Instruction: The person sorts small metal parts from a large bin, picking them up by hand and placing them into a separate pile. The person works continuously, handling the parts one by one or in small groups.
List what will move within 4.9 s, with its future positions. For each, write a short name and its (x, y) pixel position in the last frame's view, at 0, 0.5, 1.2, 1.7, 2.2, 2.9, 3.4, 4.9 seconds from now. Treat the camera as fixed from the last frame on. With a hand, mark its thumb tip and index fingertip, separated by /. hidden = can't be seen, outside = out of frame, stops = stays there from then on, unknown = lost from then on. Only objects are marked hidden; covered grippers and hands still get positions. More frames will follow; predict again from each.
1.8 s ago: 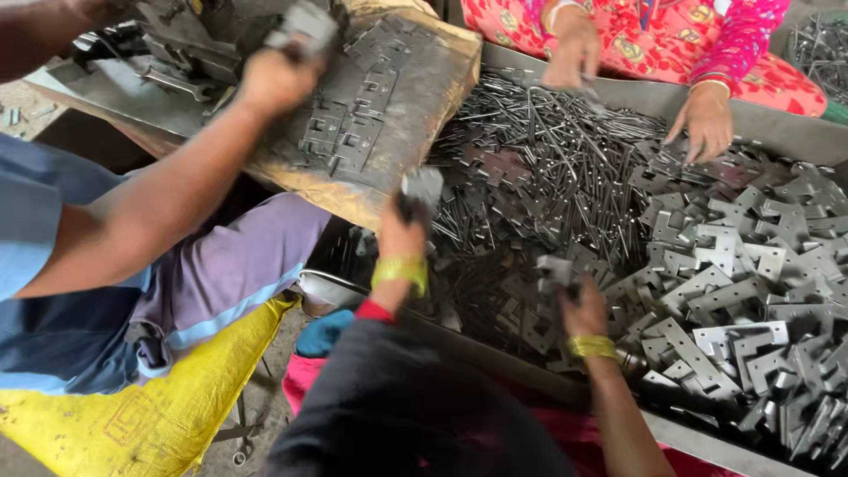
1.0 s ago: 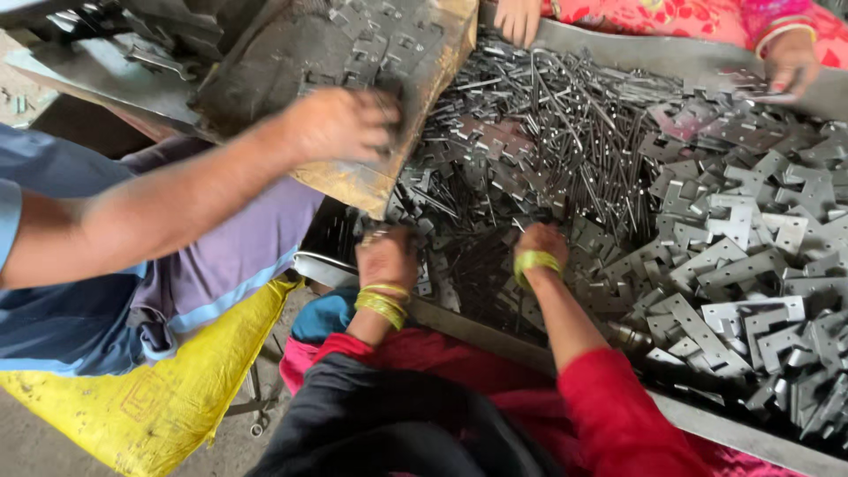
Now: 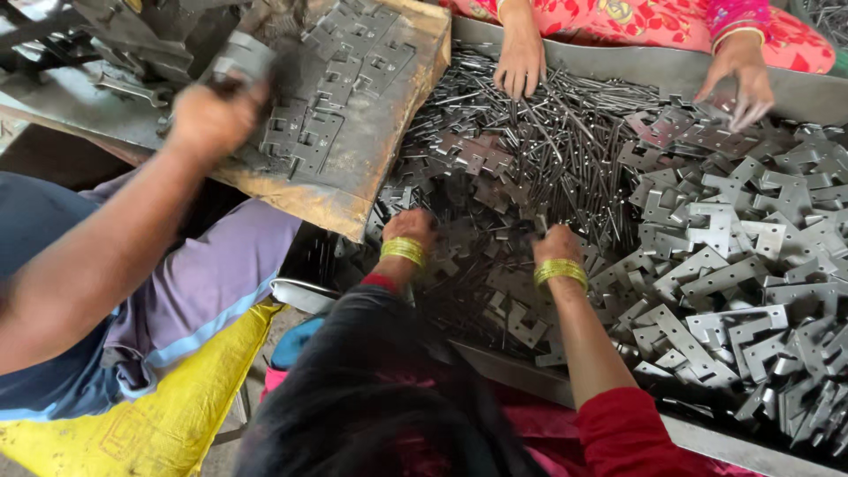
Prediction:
steel hinge: hidden hidden (603, 252) (524, 279) (453, 258) (432, 217) (338, 117) (342, 115)
steel hinge: hidden hidden hidden hidden hidden hidden (616, 238) (510, 276)
left hand: (441, 228)/(431, 215) (464, 286)/(462, 291) (454, 280)/(441, 268) (510, 286)/(494, 271) (440, 274)/(426, 256) (430, 238)/(410, 221) (347, 150)/(324, 124) (488, 295)/(477, 268)
right hand: (527, 240)/(546, 244) (550, 240)/(549, 247) (567, 246)/(577, 246) (540, 261)/(515, 262) (578, 252)/(589, 250) (592, 261)/(589, 245) (614, 236)/(604, 225) (519, 259)/(511, 268)

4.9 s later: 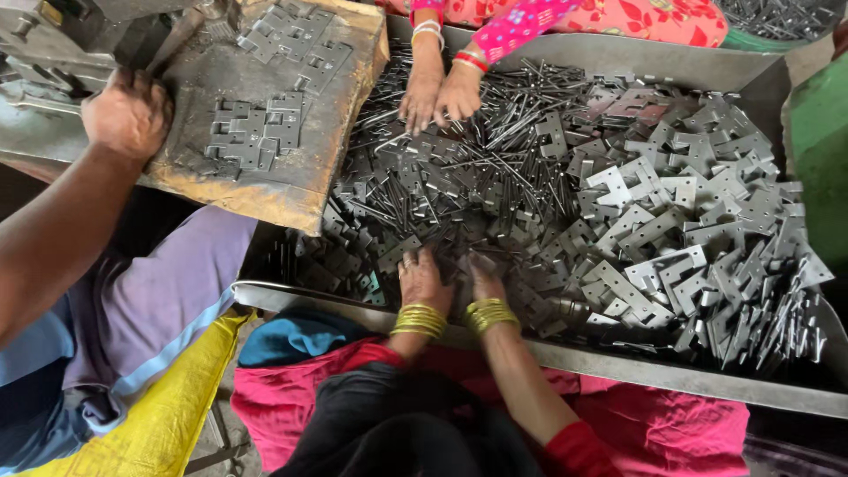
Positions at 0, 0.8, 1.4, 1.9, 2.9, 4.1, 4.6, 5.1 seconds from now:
steel hinge: (470, 262) (414, 240) (246, 59) (285, 128) hidden hidden hidden hidden
steel hinge: hidden hidden hidden (513, 215) (522, 291) (474, 253) (394, 250) (295, 115)
left hand: (451, 281)/(437, 257) (400, 249)/(388, 232) (183, 88)/(158, 69) (393, 286)/(382, 263) (420, 232)/(413, 222) (462, 272)/(437, 245) (399, 258)/(385, 244) (295, 132)/(270, 106)
right hand: (475, 244)/(470, 255) (488, 258)/(492, 254) (465, 289)/(482, 259) (500, 219)/(497, 217) (538, 266)/(534, 272) (482, 250)/(479, 253) (492, 276)/(489, 270) (539, 290)/(526, 276)

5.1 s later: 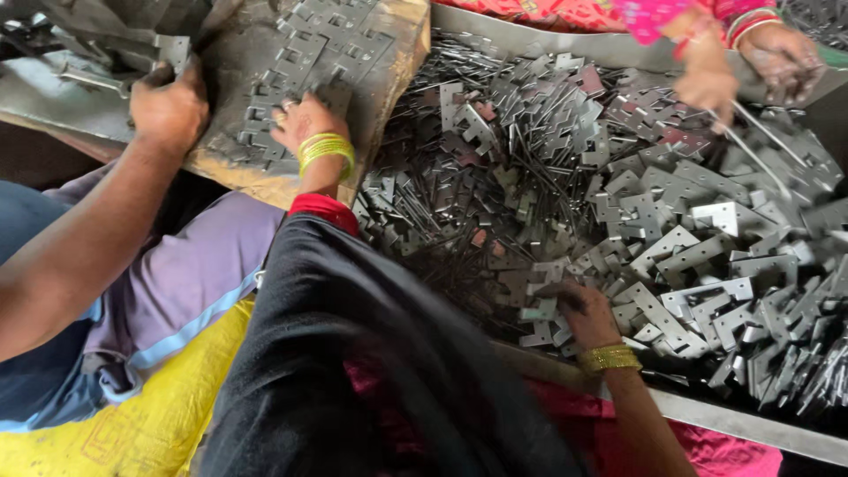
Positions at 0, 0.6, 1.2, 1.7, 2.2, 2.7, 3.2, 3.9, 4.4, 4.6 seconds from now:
steel hinge: (331, 103) (319, 117) (319, 117) (319, 117) (319, 117) (319, 117) (319, 117) (319, 117) hidden hidden
steel hinge: (546, 289) (473, 265) (491, 237) (501, 292) (483, 264) (427, 253) (434, 255) (440, 248) stops
left hand: (328, 121)/(306, 92) (447, 293)/(442, 285) (410, 270)/(408, 272) (389, 221)/(389, 227) (480, 276)/(474, 265) (423, 281)/(410, 249) (436, 280)/(430, 250) (436, 269)/(424, 242) (434, 274)/(420, 255) (434, 274)/(421, 254)
right hand: (564, 303)/(552, 286) (458, 259)/(452, 249) (493, 248)/(495, 238) (496, 278)/(494, 280) (499, 269)/(495, 278) (537, 254)/(534, 251) (563, 255)/(573, 246) (535, 256)/(539, 246) (508, 271)/(501, 260) (516, 281)/(509, 270)

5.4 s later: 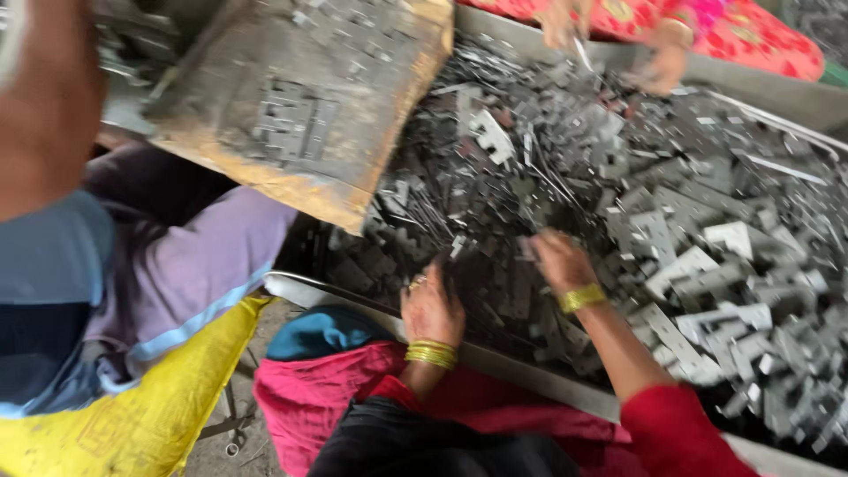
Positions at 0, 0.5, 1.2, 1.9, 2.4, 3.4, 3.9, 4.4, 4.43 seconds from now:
steel hinge: (450, 258) (418, 148) (318, 97) hidden hidden hidden hidden hidden hidden
steel hinge: hidden hidden (536, 287) (541, 277) (505, 270) (431, 253) (414, 201) (337, 130) (337, 130)
left hand: (448, 285)/(439, 256) (407, 179)/(398, 152) (328, 124)/(297, 93) (469, 231)/(473, 222) (487, 279)/(471, 258) (425, 273)/(410, 243) (413, 222)/(394, 200) (378, 236)/(362, 203) (377, 252)/(364, 220)
right hand: (534, 244)/(537, 239) (574, 273)/(568, 278) (530, 295)/(543, 303) (533, 284)/(529, 283) (510, 271)/(503, 270) (525, 268)/(542, 268) (505, 287)/(525, 271) (520, 244)/(517, 232) (499, 244)/(496, 235)

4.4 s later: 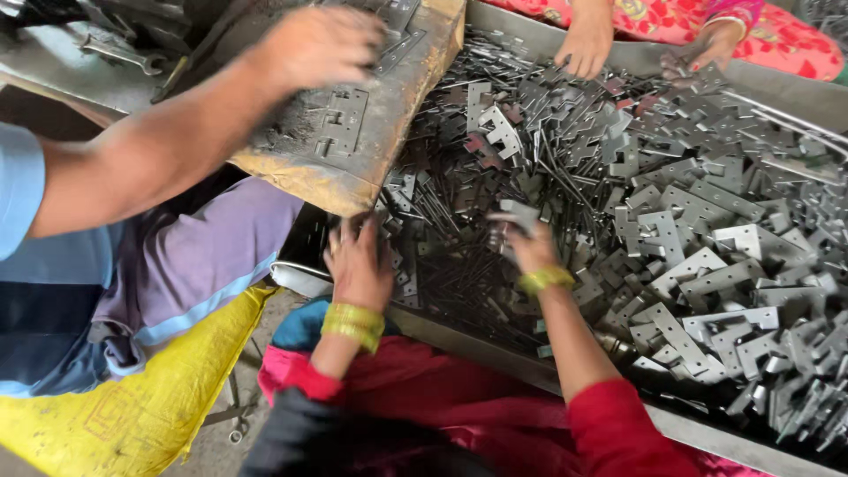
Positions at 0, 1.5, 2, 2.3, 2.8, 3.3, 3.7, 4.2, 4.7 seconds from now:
steel hinge: hidden (544, 281) (470, 262) (446, 248) (417, 233) (422, 234) (301, 104) (293, 113) (293, 113)
steel hinge leaf: hidden hidden hidden hidden (617, 256) (516, 231) hidden hidden hidden
steel hinge: hidden hidden hidden hidden hidden hidden (541, 242) (516, 279) (506, 262)
left hand: (380, 244)/(368, 211) (468, 249)/(462, 252) (462, 266)/(449, 247) (439, 261)/(421, 241) (423, 244)/(408, 226) (421, 240)/(402, 219) (306, 110)/(287, 101) (424, 237)/(419, 239) (411, 223)/(408, 230)
right hand: (502, 240)/(500, 231) (522, 278)/(532, 282) (498, 255)/(496, 247) (545, 259)/(556, 254) (632, 237)/(629, 233) (494, 255)/(503, 249) (522, 247)/(526, 243) (533, 256)/(532, 249) (524, 253)/(517, 260)

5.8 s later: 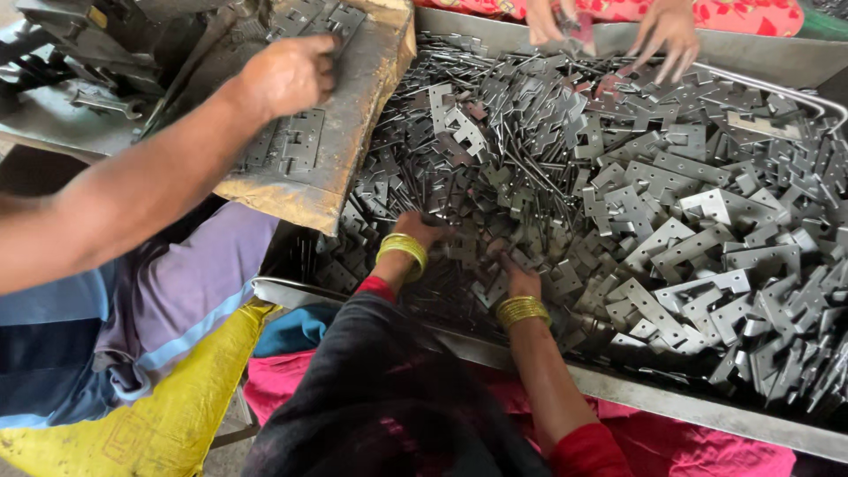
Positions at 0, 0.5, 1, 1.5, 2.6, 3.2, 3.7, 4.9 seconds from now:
steel hinge: (490, 278) (495, 260) (427, 246) (431, 244) (335, 118) (308, 141) stops
steel hinge: hidden hidden hidden (607, 252) (519, 265) (520, 258) (495, 263) (417, 243)
left hand: (447, 227)/(433, 223) (500, 252)/(492, 228) (425, 245)/(418, 223) (429, 240)/(425, 227) (339, 126)/(320, 107) (456, 257)/(463, 250) (490, 240)/(486, 219) (417, 237)/(407, 226)
right hand: (503, 253)/(516, 267) (515, 248)/(490, 245) (568, 271)/(577, 260) (614, 229)/(609, 225) (539, 231)/(531, 241) (514, 252)/(523, 260) (511, 239)/(488, 249) (541, 248)/(539, 235)

